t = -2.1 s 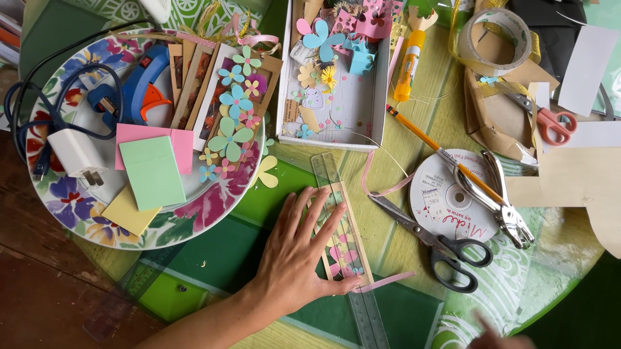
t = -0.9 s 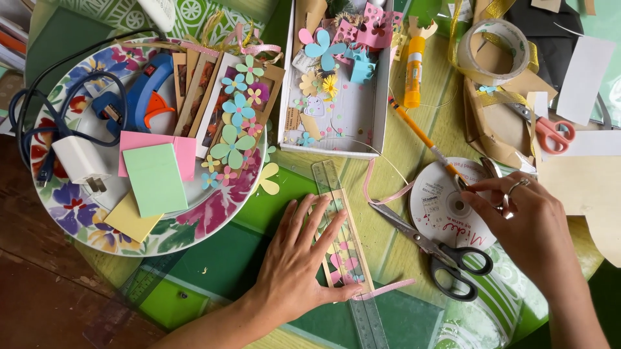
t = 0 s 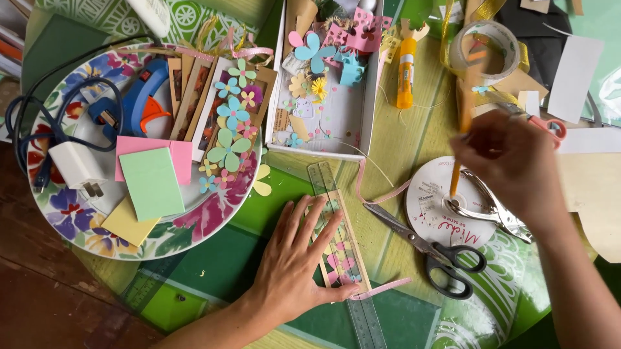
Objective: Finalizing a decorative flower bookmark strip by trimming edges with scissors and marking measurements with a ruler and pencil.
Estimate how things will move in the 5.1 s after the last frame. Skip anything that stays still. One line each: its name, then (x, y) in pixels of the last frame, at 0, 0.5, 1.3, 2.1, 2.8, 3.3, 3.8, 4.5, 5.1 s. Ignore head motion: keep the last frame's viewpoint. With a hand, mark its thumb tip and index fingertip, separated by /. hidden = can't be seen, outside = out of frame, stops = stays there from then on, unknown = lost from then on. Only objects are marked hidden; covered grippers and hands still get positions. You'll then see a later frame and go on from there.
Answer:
flower bookmark with tan frame: (339, 246) (339, 243) (338, 245) (340, 244) (340, 244) (340, 243) (338, 246) (331, 255) (337, 145)
orange pencil: (465, 121) (451, 242) (417, 240) (419, 270) (412, 309) (415, 329) (428, 312) (522, 313) (465, 300)
left hand: (360, 289)/(341, 210) (360, 288)/(341, 209) (360, 287)/(341, 211) (360, 283)/(342, 210) (362, 284)/(341, 210) (362, 283)/(341, 208) (359, 281)/(336, 200) (319, 266)/(307, 203) (316, 102)/(273, 70)
right hand: (451, 147)/(456, 145) (422, 231)/(432, 231) (394, 229)/(404, 235) (396, 267)/(412, 270) (404, 325)/(434, 337) (409, 347)/outside (413, 335)/(409, 334) (448, 312)/(455, 321) (423, 289)/(402, 289)

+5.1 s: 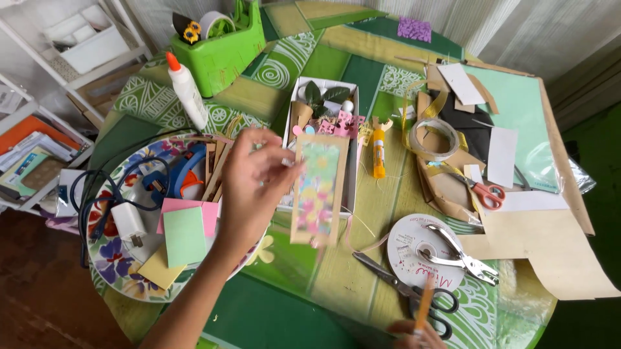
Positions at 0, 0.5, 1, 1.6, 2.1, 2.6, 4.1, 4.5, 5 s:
flower bookmark with tan frame: (318, 191) (358, 143) (351, 116) (352, 118) (409, 156) (361, 112) (380, 125) stops
orange pencil: (423, 312) (327, 287) stops
black-handled scissors: (408, 291) (410, 296) (409, 296) (472, 171) (461, 186) (387, 228) (391, 225) (390, 223) (388, 220)
left hand: (305, 166)/(280, 148) (333, 132)/(356, 115) (342, 140)/(348, 98) (344, 146)/(261, 55) (408, 196)/(409, 199) (365, 159)/(367, 175) (398, 193)/(367, 196) (395, 190)/(381, 181) (396, 189)/(386, 170)
right hand: (405, 327)/(388, 332) (415, 312)/(424, 292) (439, 317)/(439, 309) (425, 212)/(406, 173) (396, 213)/(433, 233) (377, 261)/(364, 235) (383, 256)/(372, 246) (380, 254)/(373, 248) (375, 248)/(373, 250)

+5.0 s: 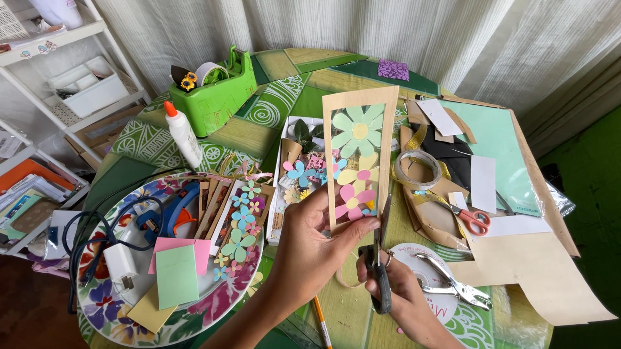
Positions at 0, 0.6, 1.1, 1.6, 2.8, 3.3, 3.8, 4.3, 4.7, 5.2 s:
flower bookmark with tan frame: (357, 162) (358, 162) (351, 160) (362, 170) (366, 184) (366, 183) (366, 183) (337, 196) (352, 204) (353, 204)
left hand: (377, 222)/(368, 204) (376, 221)/(353, 222) (358, 203)/(363, 196) (366, 207)/(373, 211) (380, 219)/(375, 211) (380, 218)/(373, 210) (379, 217)/(370, 216) (360, 206)/(341, 227) (373, 218)/(371, 219) (373, 217)/(369, 222)

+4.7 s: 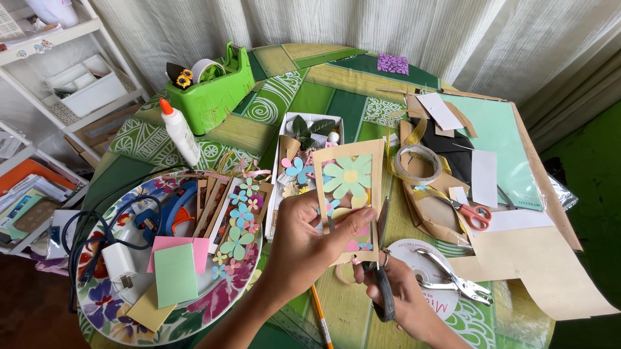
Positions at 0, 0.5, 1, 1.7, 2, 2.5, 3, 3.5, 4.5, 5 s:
flower bookmark with tan frame: (349, 202) (351, 201) (354, 204) (359, 207) (361, 212) (364, 214) (364, 214) (351, 216) (360, 223) (361, 222)
black-handled scissors: (378, 258) (378, 256) (383, 259) (386, 258) (392, 267) (392, 263) (389, 258) (383, 260) (391, 260) (392, 261)
left hand: (371, 216)/(369, 217) (371, 214)/(368, 219) (376, 219)/(375, 216) (379, 218)/(375, 222) (384, 224)/(388, 212) (384, 224)/(385, 218) (383, 220)/(380, 223) (373, 219)/(368, 228) (380, 220)/(374, 234) (381, 227)/(347, 251)
right hand: (367, 286)/(355, 276) (365, 281)/(361, 281) (374, 292)/(359, 270) (374, 283)/(363, 269) (380, 288)/(359, 255) (382, 283)/(364, 272) (377, 278)/(368, 273) (368, 284)/(360, 274) (374, 281)/(367, 278) (375, 284)/(370, 276)

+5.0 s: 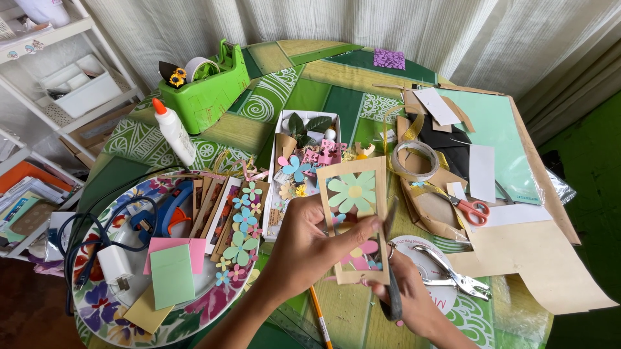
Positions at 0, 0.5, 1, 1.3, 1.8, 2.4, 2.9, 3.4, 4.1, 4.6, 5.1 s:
flower bookmark with tan frame: (356, 221) (357, 227) (359, 227) (359, 227) (357, 224) (346, 232) (353, 239) (352, 238) (351, 235) (341, 242) (354, 252)
black-handled scissors: (389, 259) (392, 264) (391, 260) (388, 254) (387, 251) (380, 255) (384, 256) (383, 253) (381, 248) (375, 253) (383, 252)
left hand: (377, 225)/(342, 251) (379, 233)/(317, 254) (379, 226)/(369, 236) (376, 222)/(374, 228) (375, 223)/(374, 225) (361, 215)/(358, 219) (370, 220)/(361, 239) (369, 219)/(362, 235) (364, 218)/(358, 235) (355, 208)/(356, 207) (370, 216)/(377, 217)
right hand: (372, 282)/(368, 274) (372, 288)/(364, 265) (373, 284)/(367, 243) (371, 282)/(365, 243) (368, 271)/(353, 253) (366, 277)/(346, 254) (365, 285)/(357, 270) (366, 282)/(351, 254) (364, 277)/(352, 260) (364, 282)/(345, 257) (366, 291)/(358, 266)

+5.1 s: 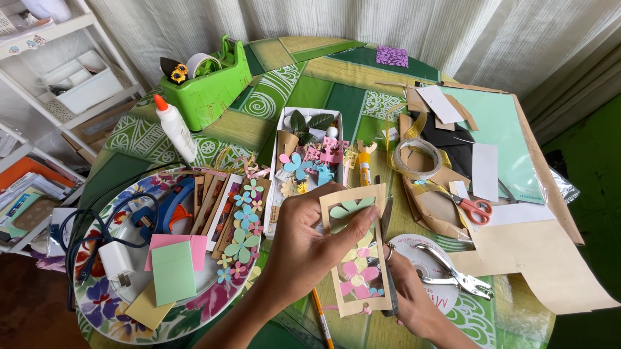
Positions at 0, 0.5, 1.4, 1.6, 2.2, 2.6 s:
flower bookmark with tan frame: (357, 250) (356, 247) (347, 247) (339, 247) (353, 257) (354, 258)
black-handled scissors: (385, 251) (384, 247) (378, 246) (371, 249) (382, 249) (382, 247)
left hand: (374, 215)/(381, 215) (371, 211)/(377, 212) (366, 212)/(367, 211) (357, 198)/(348, 204) (367, 205)/(371, 208) (370, 205)/(373, 211)
right hand: (368, 290)/(360, 265) (370, 280)/(355, 256) (369, 278)/(347, 260) (360, 279)/(349, 270) (371, 282)/(353, 249) (369, 277)/(353, 257)

